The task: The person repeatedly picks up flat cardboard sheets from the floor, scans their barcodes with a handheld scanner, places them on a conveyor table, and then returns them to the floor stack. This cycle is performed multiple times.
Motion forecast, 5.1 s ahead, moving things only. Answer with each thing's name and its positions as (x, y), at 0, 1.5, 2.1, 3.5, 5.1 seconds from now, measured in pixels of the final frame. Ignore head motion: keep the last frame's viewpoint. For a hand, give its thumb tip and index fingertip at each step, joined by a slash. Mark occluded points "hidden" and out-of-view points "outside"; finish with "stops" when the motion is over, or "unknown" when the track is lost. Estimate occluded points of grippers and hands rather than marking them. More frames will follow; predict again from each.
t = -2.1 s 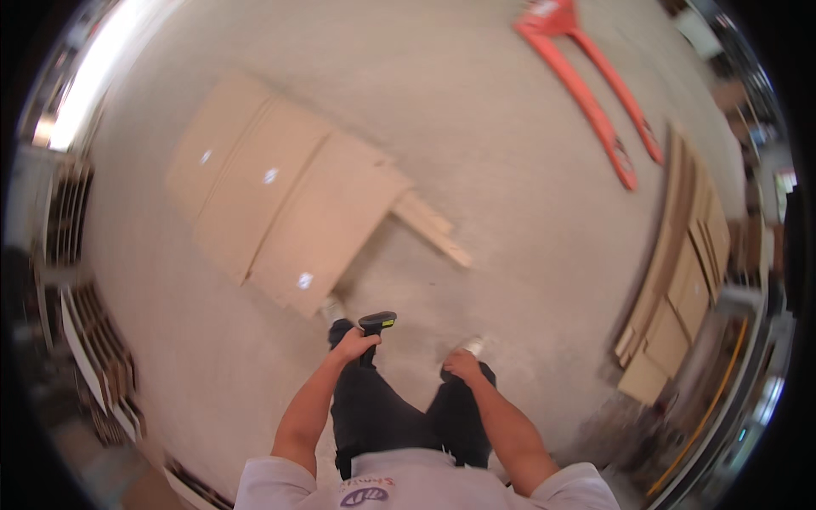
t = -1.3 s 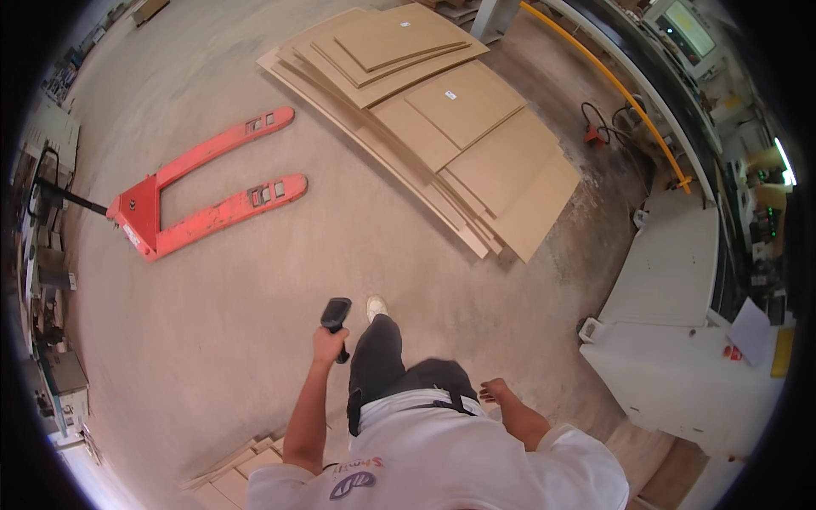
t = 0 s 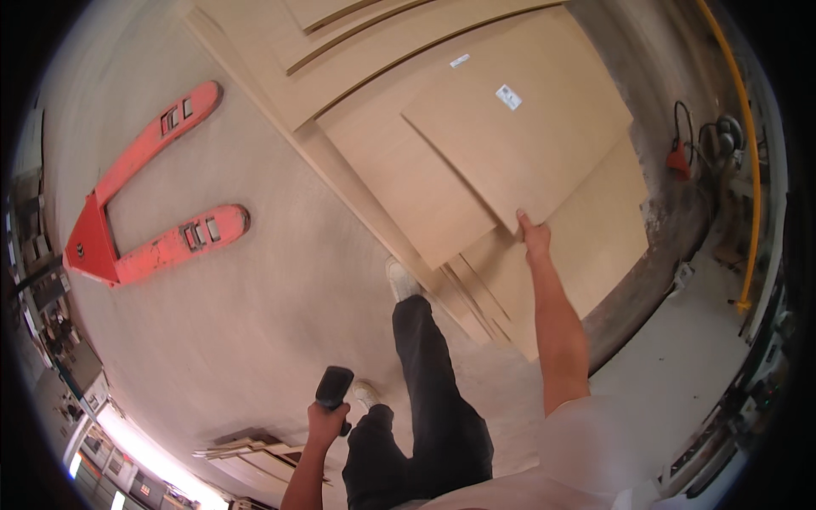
black handheld barcode scanner: (335, 395) (468, 491) (441, 509) (297, 405) (196, 338)
small tan labeled sheet: (520, 121) outside outside outside hidden
tan labeled sheet: (363, 6) (363, 6) (363, 6) (363, 6) (328, 192)
left hand: (344, 407)/(342, 409) (464, 491)/(469, 488) (438, 509)/(442, 507) (311, 412)/(310, 407) (201, 337)/(209, 329)
right hand: (519, 212)/(525, 216) (305, 471)/(305, 468) (312, 474)/(313, 470) (508, 411)/(504, 406) (471, 106)/(495, 133)

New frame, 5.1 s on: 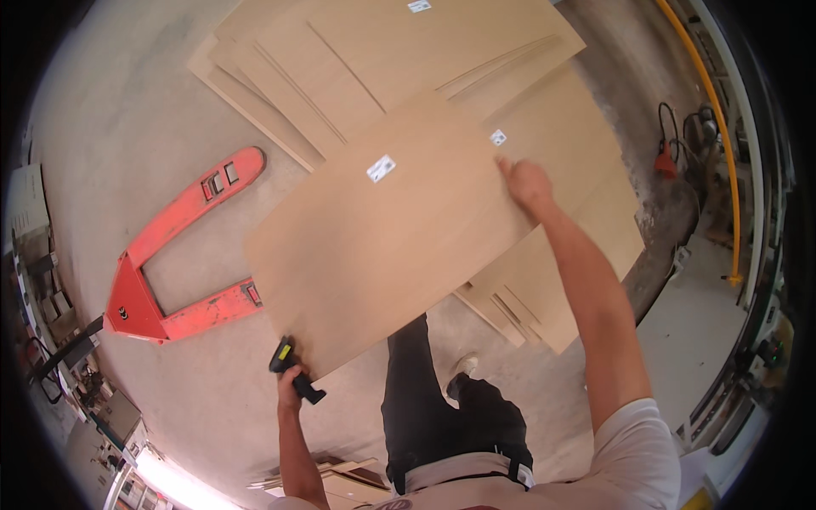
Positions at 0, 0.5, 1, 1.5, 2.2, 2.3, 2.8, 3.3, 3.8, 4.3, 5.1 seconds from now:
black handheld barcode scanner: (292, 367) (429, 393) (662, 397) (726, 332) (763, 255) (771, 245) hidden (787, 208) (769, 223) (777, 218) (774, 177)
tan labeled sheet: (389, 229) (555, 428) (639, 427) (719, 368) (769, 269) (767, 250) (771, 220) (768, 213) (759, 164) (761, 157) (732, 219)
tan labeled sheet: hidden hidden hidden (774, 247) (774, 247) (774, 247) (774, 247) (774, 247) (774, 247) (751, 227) (775, 167)
left hand: (299, 365)/(301, 357) (430, 391)/(424, 394) (644, 381)/(637, 376) (714, 311)/(706, 311) (754, 241)/(747, 240) (762, 230)/(755, 228) (779, 210)/(775, 206) (777, 201)/(774, 198) (764, 223)/(759, 221) (772, 213)/(767, 211) (764, 164)/(759, 160)
right hand: (505, 161)/(521, 176) (565, 414)/(557, 422) (570, 457)/(554, 459) (665, 414)/(653, 417) (746, 311)/(741, 310) (749, 298)/(744, 297) (759, 271)/(755, 269) (762, 263)/(758, 262) (758, 238)/(756, 236) (757, 239)/(758, 244) (751, 281)/(745, 283)

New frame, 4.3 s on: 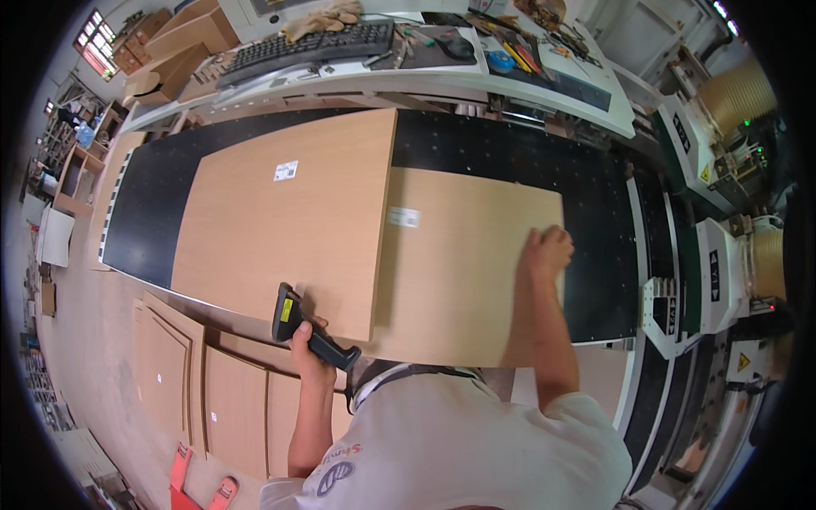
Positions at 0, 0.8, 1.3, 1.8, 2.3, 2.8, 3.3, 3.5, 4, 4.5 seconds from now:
black handheld barcode scanner: (303, 329) (267, 264) (234, 245) (229, 202) (229, 202) (229, 202) (229, 202) (229, 202) (229, 202) (238, 235)
tan labeled sheet: (291, 227) (474, 255) (531, 233) (507, 220) (507, 220) (507, 220) (507, 220) (507, 220) (507, 220) (529, 236)
tan labeled sheet: (459, 268) (248, 261) (244, 248) (240, 219) (240, 219) (240, 219) (240, 219) (240, 219) (240, 219) (247, 230)
left hand: (307, 323)/(314, 320) (270, 259)/(273, 259) (238, 235)/(234, 252) (326, 74)/(308, 74) (400, 48)/(388, 41) (400, 48)/(386, 42) (400, 46)/(386, 39) (400, 46)/(385, 37) (393, 45)/(379, 41) (244, 261)/(229, 279)
right hand: (535, 233)/(553, 229) (613, 276)/(610, 282) (660, 263)/(659, 281) (495, 61)/(507, 43) (453, 52)/(456, 37) (453, 51)/(454, 36) (452, 51)/(455, 36) (451, 50)/(454, 36) (442, 46)/(452, 23) (470, 301)/(476, 262)

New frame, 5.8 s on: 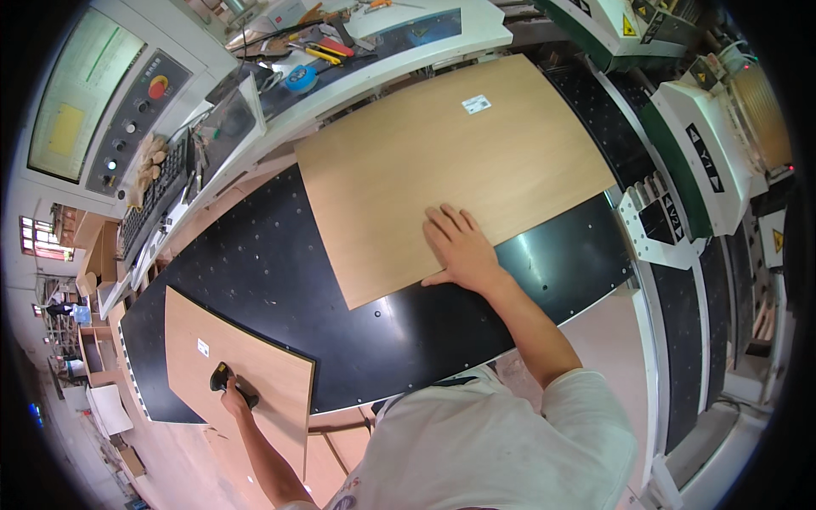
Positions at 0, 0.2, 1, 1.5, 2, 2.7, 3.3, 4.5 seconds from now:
black handheld barcode scanner: (229, 384) (232, 387) (278, 445) (348, 487) outside outside outside outside
tan labeled sheet: (449, 176) (465, 169) (468, 173) (443, 246) hidden hidden hidden hidden
tan labeled sheet: (240, 376) (241, 380) (275, 360) (317, 363) (387, 447) outside outside outside
left hand: (231, 376)/(237, 384) (232, 379)/(239, 387) (285, 441)/(288, 448) (362, 479)/(368, 480) outside outside outside outside
right hand: (431, 281)/(430, 222) (454, 273)/(453, 214) (475, 256)/(476, 201) (417, 351)/(415, 325) (364, 432)/(370, 413) outside outside outside

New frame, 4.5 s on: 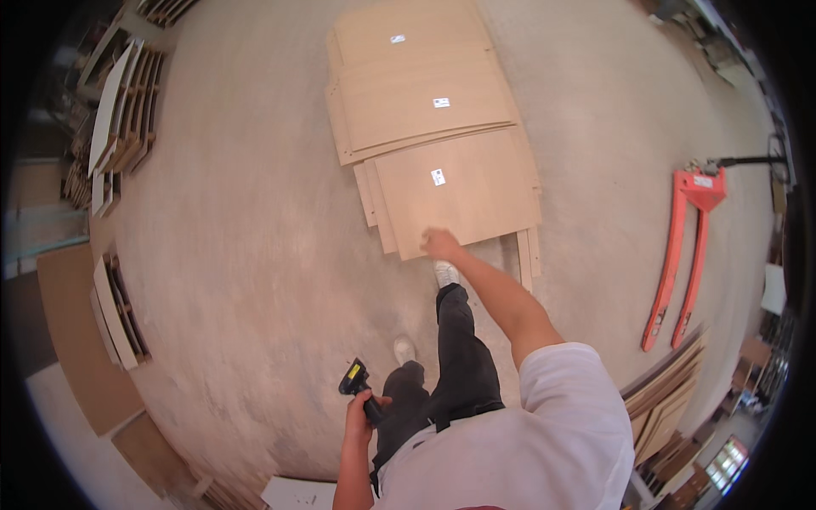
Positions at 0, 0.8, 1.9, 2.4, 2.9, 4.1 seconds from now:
black handheld barcode scanner: (360, 388) (453, 383) (608, 373) (617, 370) (643, 395) (663, 417)
tan labeled sheet: (456, 191) (394, 115) (394, 115) hidden hidden hidden
tan labeled sheet: (654, 422) (654, 422) (654, 422) (654, 422) (636, 422) (629, 428)
left hand: (364, 389)/(376, 401) (443, 395)/(438, 383) (604, 381)/(602, 372) (614, 377)/(612, 374) (641, 405)/(641, 402) (658, 424)/(658, 421)
right hand: (425, 243)/(428, 234) (441, 449)/(439, 446) (551, 454)/(545, 455) (613, 429)/(612, 433) (638, 410)/(642, 415) (627, 444)/(625, 442)

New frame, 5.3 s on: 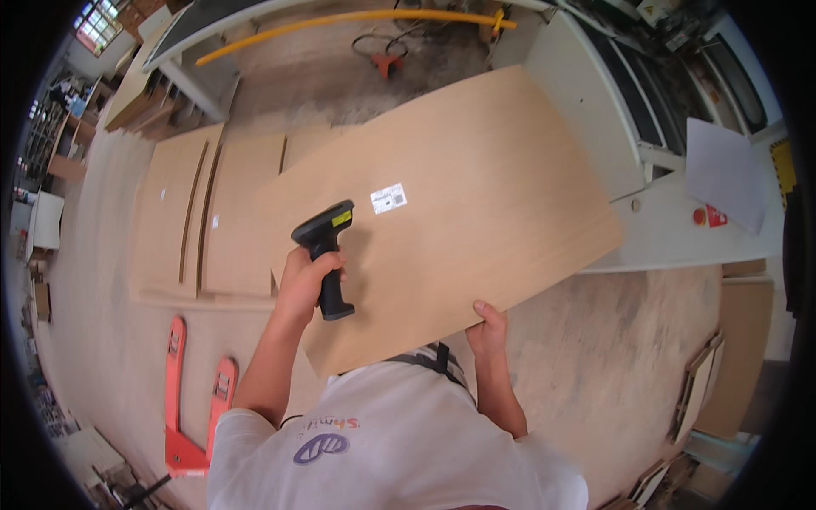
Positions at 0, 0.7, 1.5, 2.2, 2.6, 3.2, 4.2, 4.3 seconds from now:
black handheld barcode scanner: (326, 251) (330, 28) outside outside outside outside outside outside
tan labeled sheet: (446, 217) (531, 51) outside outside outside outside outside outside
left hand: (337, 255)/(339, 256) (332, 24)/(333, 37) outside outside outside outside outside outside
right hand: (478, 302)/(480, 274) (586, 111)/(579, 104) (552, 6)/(551, 11) outside outside outside outside outside

